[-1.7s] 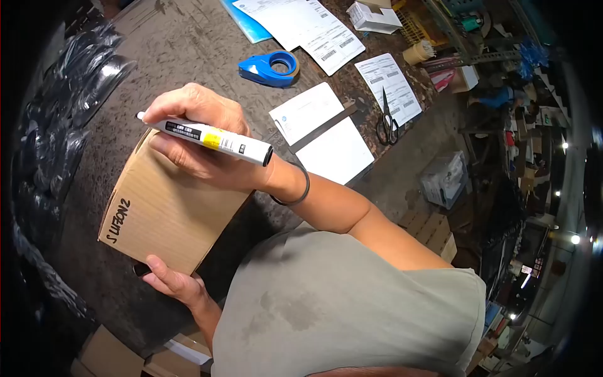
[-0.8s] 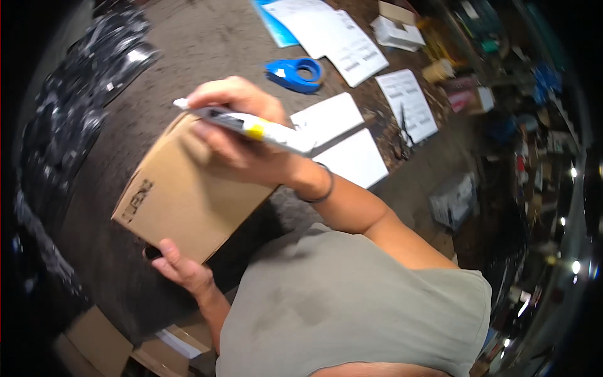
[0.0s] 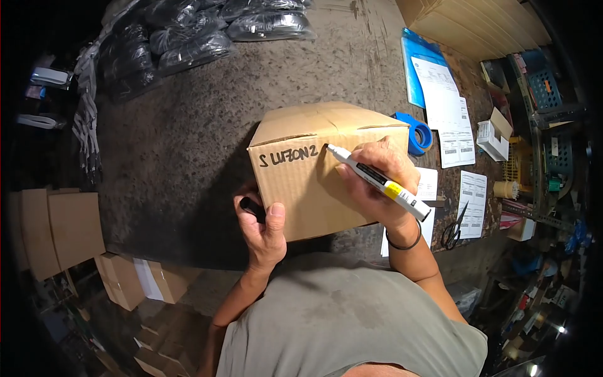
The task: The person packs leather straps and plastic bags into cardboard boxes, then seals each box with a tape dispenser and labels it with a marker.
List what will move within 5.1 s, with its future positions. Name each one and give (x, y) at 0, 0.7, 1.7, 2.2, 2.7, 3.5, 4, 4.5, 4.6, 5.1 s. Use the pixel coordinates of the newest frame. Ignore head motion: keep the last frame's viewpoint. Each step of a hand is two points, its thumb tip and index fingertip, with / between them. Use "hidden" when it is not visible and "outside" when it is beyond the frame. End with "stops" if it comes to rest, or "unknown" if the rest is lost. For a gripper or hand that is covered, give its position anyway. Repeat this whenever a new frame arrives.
white marker with yellow label: (379, 181) (390, 178) (398, 176) (403, 176) (402, 176) (407, 168) (406, 171) (414, 167) (417, 165) (408, 167)
right hand: (345, 165)/(360, 157) (352, 164)/(368, 156) (359, 159)/(371, 155) (366, 162)/(378, 154) (364, 161)/(378, 152) (365, 152)/(384, 143) (369, 157)/(383, 147) (377, 150)/(393, 143) (376, 150)/(394, 144) (370, 150)/(388, 143)

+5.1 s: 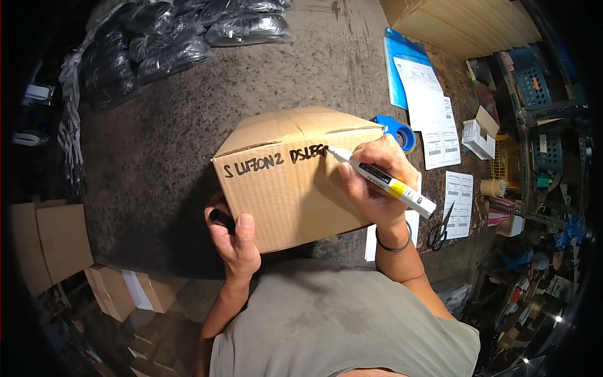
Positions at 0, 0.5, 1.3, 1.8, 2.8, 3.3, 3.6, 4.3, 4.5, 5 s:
sealed cardboard box with handwritten label: (296, 177) (297, 177) (299, 175) (299, 175) (300, 175) (301, 177) (309, 207) (280, 264) (204, 310) hidden
white marker with yellow label: (383, 181) (411, 183) (407, 178) (410, 179) (412, 174) (427, 172) (411, 164) (362, 228) (291, 311) (70, 352)
black marker cap: (221, 220) (222, 220) (220, 217) (220, 217) (219, 216) (220, 218) (233, 242) (235, 293) (174, 325) (75, 360)
left hand: (247, 215)/(236, 209) (246, 218)/(236, 205) (242, 216)/(233, 194) (241, 215)/(231, 193) (240, 214)/(232, 200) (244, 215)/(235, 202) (250, 238)/(240, 217) (233, 301)/(231, 279) (182, 331)/(182, 305) unknown
right hand: (342, 163)/(360, 156) (369, 163)/(392, 159) (369, 155)/(388, 153) (369, 157)/(391, 156) (376, 149)/(396, 149) (398, 159)/(413, 154) (404, 152)/(397, 135) (351, 227)/(343, 206) (264, 314)/(257, 284) unknown

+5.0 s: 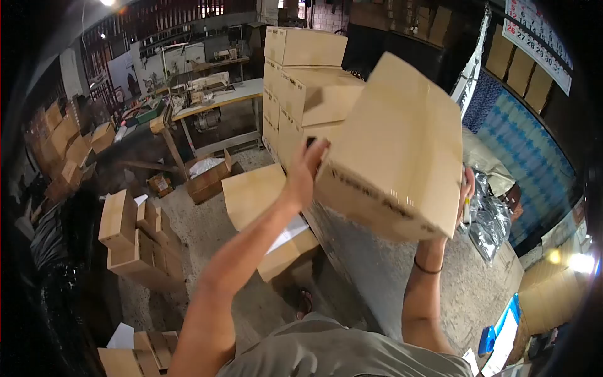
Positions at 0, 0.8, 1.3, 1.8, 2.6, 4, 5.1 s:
sealed cardboard box with handwritten label: (394, 151) (333, 59) (351, 59) (510, 214) stops
white marker with yellow label: (467, 205) (360, 57) (372, 62) (369, 262) outside outside outside
black marker cap: (311, 142) hidden hidden (331, 262) outside outside outside
left hand: (314, 139)/(327, 140) (263, 39)/(264, 50) (262, 59)/(266, 66) (366, 252)/(370, 247) outside (460, 362)/(455, 361) (454, 372)/(448, 374)
right hand: (467, 186)/(467, 171) (328, 74)/(339, 64) (331, 72)/(342, 63) (380, 246)/(385, 243) outside outside outside

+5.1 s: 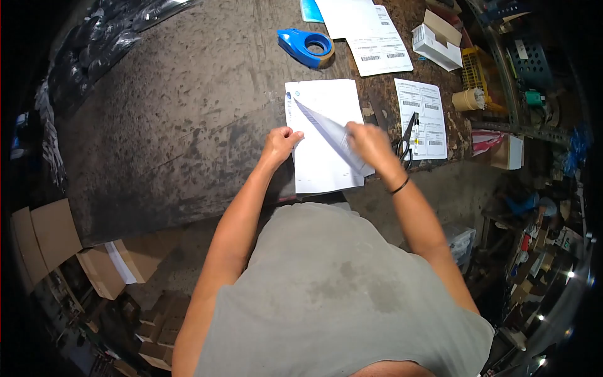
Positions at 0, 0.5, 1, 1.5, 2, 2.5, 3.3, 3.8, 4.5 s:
dark metal ruler: (380, 113) (380, 113) (383, 127) (386, 138) (384, 114) (331, 125) (325, 128) stops
stapled white paper sheets: (325, 135) (327, 138) (372, 122) (330, 132) (328, 137) stops
left hand: (301, 133)/(298, 141) (303, 107)/(284, 98) (328, 166)/(335, 166) (301, 97)/(296, 89) (302, 114)/(288, 109) (318, 173)/(318, 156) (255, 205)/(255, 202) (210, 280)/(212, 281) (195, 249)/(196, 247)
right hand: (352, 135)/(349, 132) (365, 78)/(364, 79) (362, 41)/(350, 31) (372, 124)/(380, 110) (387, 130)/(392, 122) (346, 130)/(338, 118) (300, 155)/(294, 144) (197, 271)/(190, 266) (140, 182)/(135, 183)

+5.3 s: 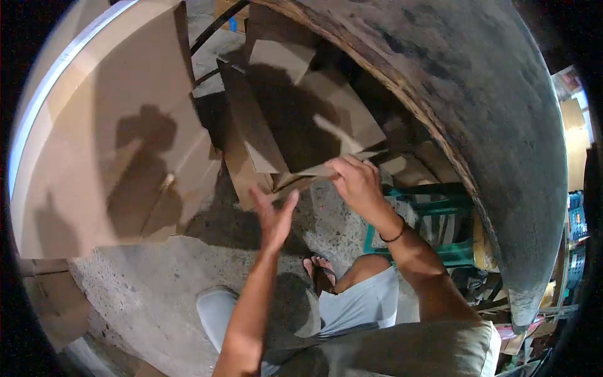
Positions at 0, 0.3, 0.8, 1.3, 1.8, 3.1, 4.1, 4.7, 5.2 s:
open cardboard box: (297, 118) (319, 129) (388, 159) (378, 219) hidden (581, 143) (542, 146) (544, 164) (567, 134)
open cardboard box: (249, 172) (259, 150) (275, 128) (275, 128) hidden hidden hidden hidden hidden
left hand: (296, 195)/(257, 182) (300, 192)/(267, 182) (260, 165)/(255, 168) (276, 210)/(276, 223) unknown
right hand: (334, 175)/(330, 164) (380, 174)/(380, 166) (464, 214)/(465, 204) (445, 269)/(442, 263) unknown

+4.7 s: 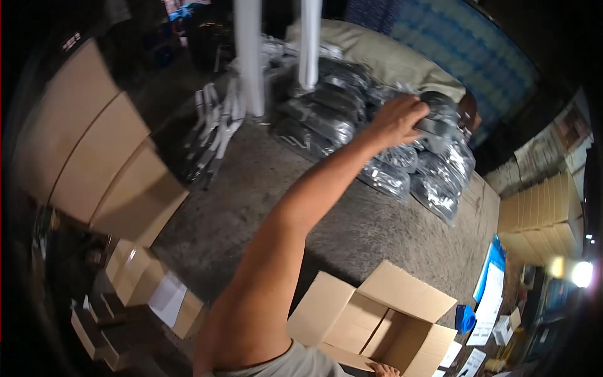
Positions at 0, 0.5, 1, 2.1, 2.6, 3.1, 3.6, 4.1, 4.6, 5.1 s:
open cardboard box: (377, 330) (372, 333) (389, 339) hidden hidden hidden hidden hidden hidden hidden
plastic bag of black straps: (429, 121) (447, 330) (363, 336) hidden hidden hidden hidden hidden hidden hidden
left hand: (420, 132)/(425, 114) (450, 338)/(471, 335) (361, 351)/(380, 323) unknown
right hand: (366, 370)/(370, 361) (376, 367)/(378, 366) (375, 373)/(377, 368) outside outside outside outside outside outside outside

